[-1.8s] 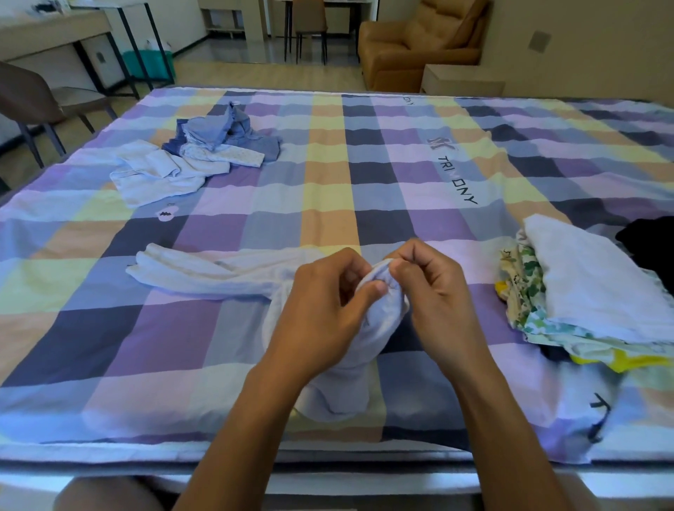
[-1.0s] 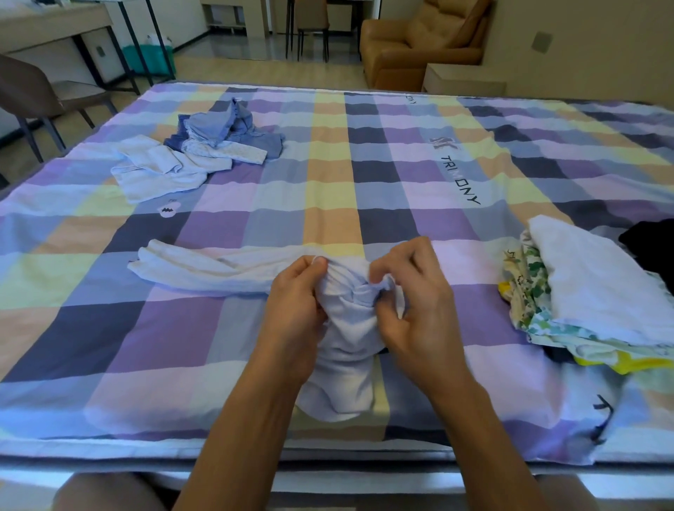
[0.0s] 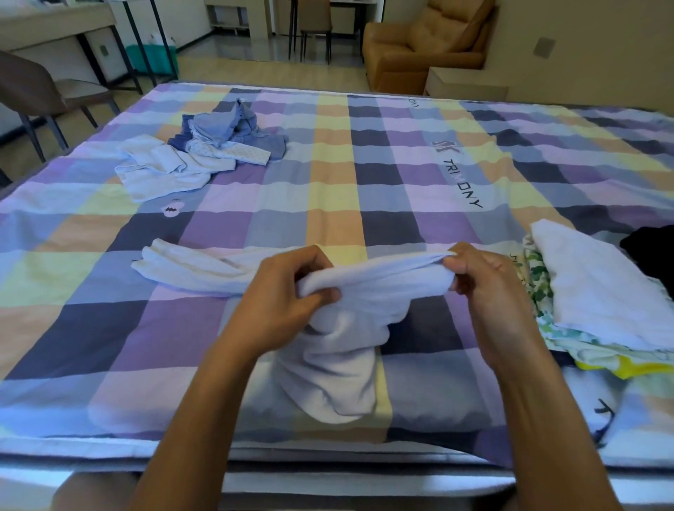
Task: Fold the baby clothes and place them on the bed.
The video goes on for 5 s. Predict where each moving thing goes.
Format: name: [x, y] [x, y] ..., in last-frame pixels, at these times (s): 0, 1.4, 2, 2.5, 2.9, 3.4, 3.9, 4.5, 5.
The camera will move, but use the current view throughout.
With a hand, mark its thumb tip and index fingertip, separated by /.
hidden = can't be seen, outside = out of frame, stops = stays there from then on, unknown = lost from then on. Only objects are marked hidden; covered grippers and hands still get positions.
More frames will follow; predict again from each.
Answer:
white long-sleeved baby shirt with heart print: [337, 321] [354, 329] [348, 334] [352, 313] [336, 317] [293, 297] [355, 328] [351, 330] [359, 323]
left hand: [338, 292]/[331, 285] [345, 278]/[364, 280] [347, 262]/[358, 277] [378, 316]/[369, 288] [326, 283]/[327, 278] [412, 286]/[396, 295] [362, 272]/[368, 275] [347, 279]/[373, 285] [364, 271]/[377, 282]
right hand: [443, 258]/[464, 279] [384, 299]/[384, 303] [355, 295]/[364, 314] [392, 278]/[408, 301] [470, 251]/[481, 271] [420, 264]/[422, 291] [392, 281]/[414, 286] [389, 304]/[402, 276] [407, 286]/[397, 289]

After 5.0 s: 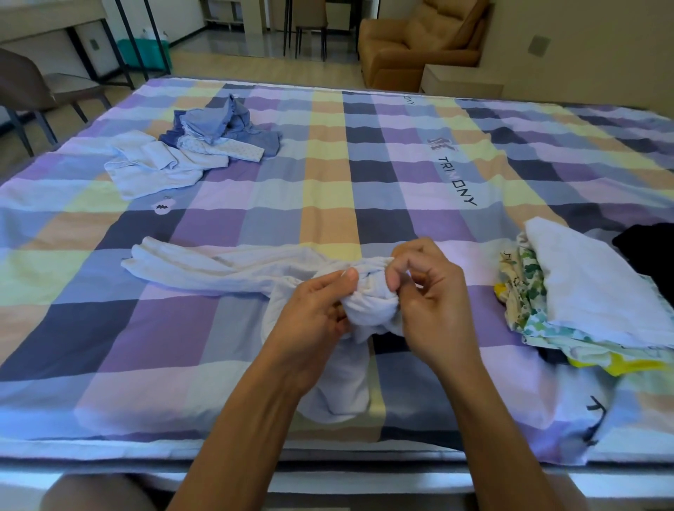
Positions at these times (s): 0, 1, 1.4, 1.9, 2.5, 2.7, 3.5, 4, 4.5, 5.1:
white long-sleeved baby shirt with heart print: [353, 321] [333, 311] [330, 309] [342, 323] [326, 333] [307, 315] [327, 331] [284, 246] [335, 99] [347, 181]
left hand: [358, 269]/[371, 280] [341, 277]/[314, 287] [321, 268]/[297, 265] [368, 234]/[387, 255] [310, 279]/[300, 281] [210, 284]/[213, 275] [334, 282]/[311, 278] [347, 97]/[336, 104] [180, 14]/[213, 9] outside
right hand: [401, 285]/[391, 288] [495, 226]/[476, 220] [485, 220]/[466, 226] [391, 275]/[413, 273] [338, 318]/[331, 315] [373, 267]/[365, 246] [325, 228]/[342, 240] [396, 148]/[378, 100] outside outside

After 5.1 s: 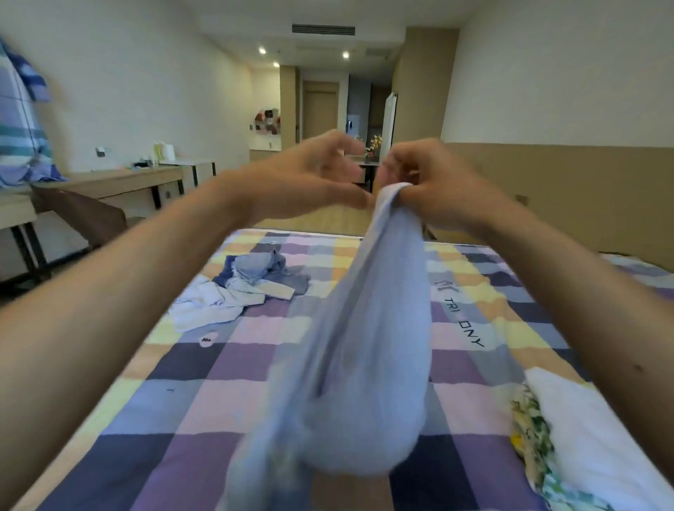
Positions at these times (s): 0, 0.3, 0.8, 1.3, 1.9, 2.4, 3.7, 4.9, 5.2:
white long-sleeved baby shirt with heart print: [369, 348] [368, 319] [317, 326] [302, 319] [319, 276] [297, 393] [307, 439] [278, 411] [291, 436]
left hand: [370, 208]/[369, 165] [380, 206]/[396, 195] [352, 183]/[340, 188] [261, 207]/[239, 214] [197, 163]/[165, 188] [234, 291]/[217, 287] [338, 381]/[333, 376] [368, 432]/[361, 398] [239, 383]/[242, 385]
right hand: [387, 194]/[379, 192] [379, 185]/[387, 172] [342, 276]/[326, 274] [397, 284]/[396, 283] [444, 201]/[467, 224] [361, 303]/[376, 300] [422, 390]/[430, 385] [312, 287]/[318, 292] [279, 372]/[280, 357]

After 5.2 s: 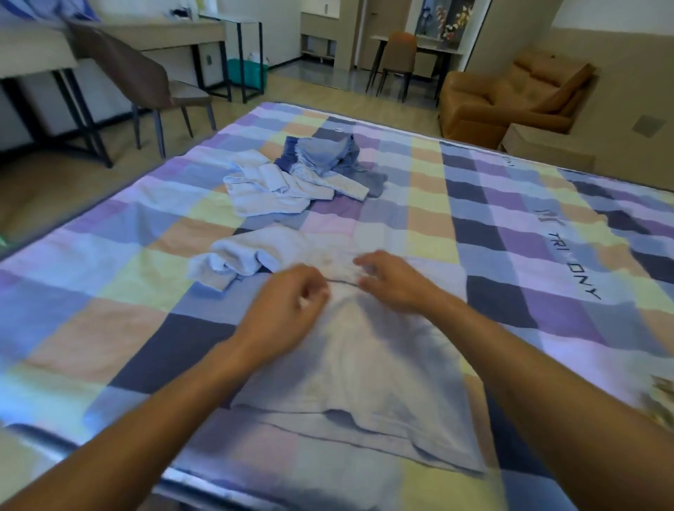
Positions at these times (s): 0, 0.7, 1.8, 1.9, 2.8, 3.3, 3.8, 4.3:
white long-sleeved baby shirt with heart print: [358, 348] [377, 335] [368, 342] [368, 342] [377, 380] [369, 372] [384, 376] [332, 363]
left hand: [327, 292]/[325, 293] [128, 250]/[137, 245] [411, 234]/[393, 240] [382, 240]/[370, 229] [270, 356]/[297, 374] [308, 283]/[284, 297] [385, 393]/[389, 345] [320, 284]/[347, 311]
right hand: [360, 284]/[359, 267] [271, 278]/[281, 253] [501, 228]/[504, 228] [462, 242]/[475, 231] [478, 449]/[479, 411] [434, 332]/[465, 349] [438, 383]/[453, 345] [347, 348]/[368, 264]

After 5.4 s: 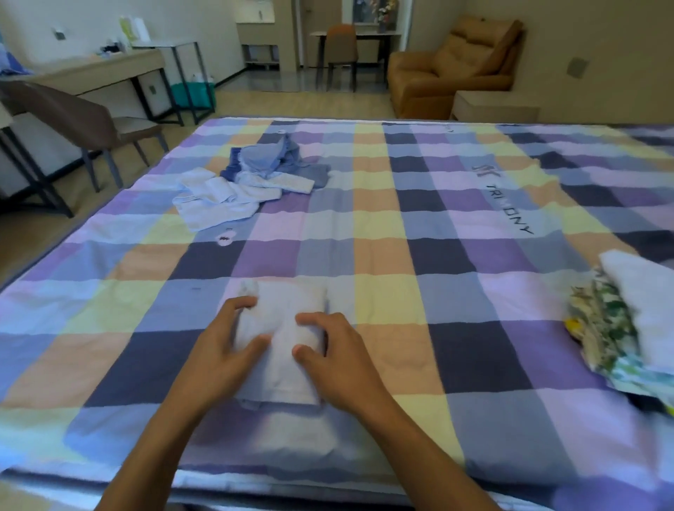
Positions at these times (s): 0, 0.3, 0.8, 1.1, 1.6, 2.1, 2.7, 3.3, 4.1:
white long-sleeved baby shirt with heart print: [281, 339] [446, 322] outside outside [668, 288] stops
white baby pants: [213, 200] [213, 200] [213, 200] [213, 200] [213, 200] [213, 200] [315, 283] [357, 313] [348, 161]
left hand: [272, 334]/[258, 305] [426, 335]/[415, 297] outside/[667, 285] outside [490, 257]/[471, 220] [230, 229]/[221, 222] [357, 333]/[361, 320] [329, 340]/[338, 330] outside
right hand: [296, 346]/[296, 316] [474, 329]/[463, 285] outside outside [490, 250]/[503, 219] [323, 274]/[331, 241] [331, 272]/[333, 274] [403, 311]/[425, 266] outside

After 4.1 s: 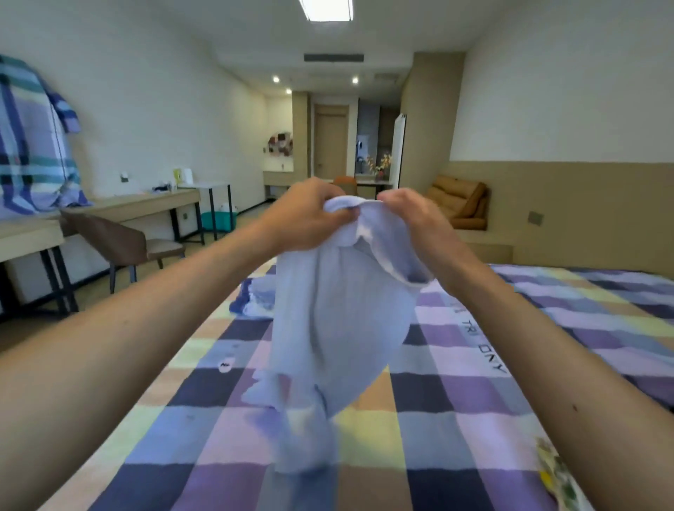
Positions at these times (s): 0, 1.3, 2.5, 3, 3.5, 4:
white baby pants: [337, 306] [380, 276] [365, 285] [302, 477] stops
left hand: [355, 209]/[337, 225] [344, 155]/[342, 163] [189, 162]/[193, 143] [220, 433]/[216, 417] [287, 490]/[283, 492] [300, 484]/[301, 487]
right hand: [375, 203]/[371, 207] [400, 146]/[412, 155] [444, 351]/[422, 352] [409, 466]/[428, 472] [428, 492]/[437, 487] [423, 496]/[439, 502]

